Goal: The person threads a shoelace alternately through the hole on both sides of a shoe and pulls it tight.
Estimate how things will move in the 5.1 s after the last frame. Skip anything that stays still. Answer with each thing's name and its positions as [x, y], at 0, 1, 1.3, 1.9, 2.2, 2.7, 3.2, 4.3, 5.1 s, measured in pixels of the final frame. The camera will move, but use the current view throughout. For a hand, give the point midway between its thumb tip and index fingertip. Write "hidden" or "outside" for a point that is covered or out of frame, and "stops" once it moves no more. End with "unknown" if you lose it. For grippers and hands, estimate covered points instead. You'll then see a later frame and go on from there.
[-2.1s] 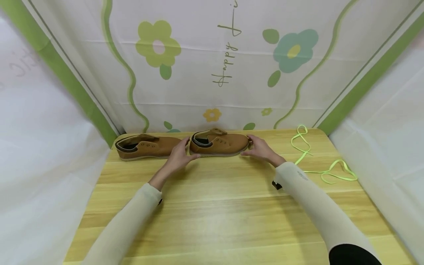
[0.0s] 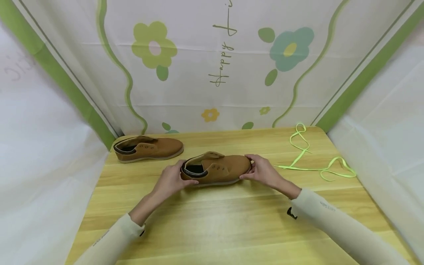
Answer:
brown leather shoe: [216, 170] [216, 184] stops
neon yellow shoelace: [332, 167] [332, 167] [332, 167] [332, 167] [332, 167] [332, 167] [332, 167] [300, 169] [287, 171]
left hand: [191, 173] [192, 188] [193, 186] [202, 183] [208, 184] [215, 184] [220, 185] stops
right hand: [243, 167] [243, 182] [245, 182] [267, 168] [275, 166] [280, 169] [277, 168] [238, 183] [229, 189]

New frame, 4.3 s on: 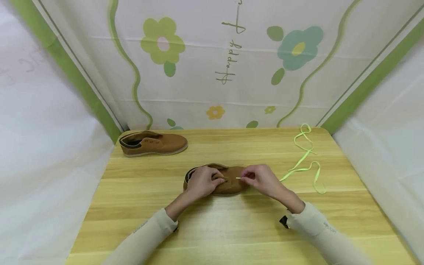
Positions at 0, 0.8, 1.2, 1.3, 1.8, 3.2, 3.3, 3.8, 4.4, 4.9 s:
neon yellow shoelace: [305, 169] [292, 171] [290, 171] [290, 171] [290, 171] [279, 179] [280, 178] [247, 190] [235, 187] [230, 184]
right hand: [242, 181] [232, 187] [230, 187] [229, 186] [227, 186] [237, 164] [241, 160] [266, 144] [294, 136] [300, 136]

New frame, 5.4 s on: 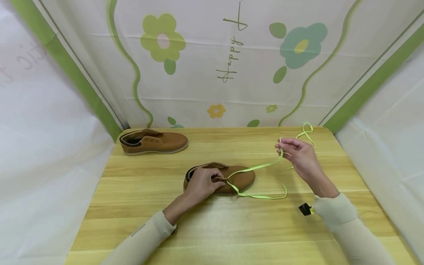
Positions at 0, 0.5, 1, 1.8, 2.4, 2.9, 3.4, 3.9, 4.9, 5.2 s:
left hand: [225, 184] [225, 165] [224, 166] [221, 162] [220, 162] [221, 162] [221, 162] [221, 164] [222, 166] [223, 167]
right hand: [280, 143] [261, 157] [249, 167] [235, 174] [230, 172] [229, 171] [228, 171] [227, 168] stops

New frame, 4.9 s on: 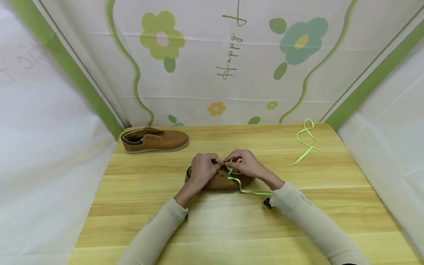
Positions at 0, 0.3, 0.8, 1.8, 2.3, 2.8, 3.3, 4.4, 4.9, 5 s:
neon yellow shoelace: [237, 180] [236, 179] [236, 178] [231, 173] [230, 168] [228, 167] stops
left hand: [223, 164] [223, 164] [224, 164] [223, 164] [224, 164] [224, 164] [224, 164] [220, 166] [221, 177] [221, 178]
right hand: [225, 165] [225, 164] [241, 143] [279, 140] [291, 142] [296, 143] [300, 143] [286, 140] [262, 158] [259, 161]

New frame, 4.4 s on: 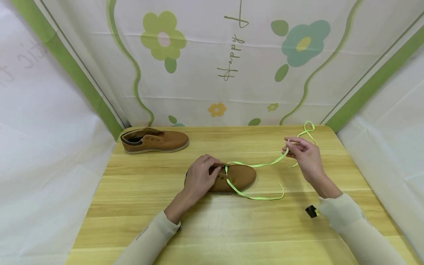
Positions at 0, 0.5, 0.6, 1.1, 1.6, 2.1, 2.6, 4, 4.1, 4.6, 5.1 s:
neon yellow shoelace: [230, 166] [231, 167] [231, 166] [230, 167] [230, 166] [230, 164] [231, 163] [232, 188] [232, 188] [230, 180] [231, 176]
left hand: [221, 168] [221, 179] stops
right hand: [286, 142] [263, 160] [260, 163] [246, 178] [234, 187] [230, 187] [226, 184] [222, 183] [222, 182] [231, 170] [254, 152]

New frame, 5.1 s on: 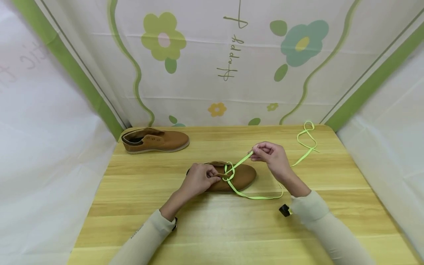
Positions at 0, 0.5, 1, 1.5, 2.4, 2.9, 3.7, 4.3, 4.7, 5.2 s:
left hand: [219, 180] [219, 179] [220, 179] [220, 179] [219, 178] [217, 173] [217, 165] stops
right hand: [253, 151] [269, 143] [280, 140] [277, 138] [233, 182] [218, 205] [214, 217] [238, 206] [267, 187] [283, 191]

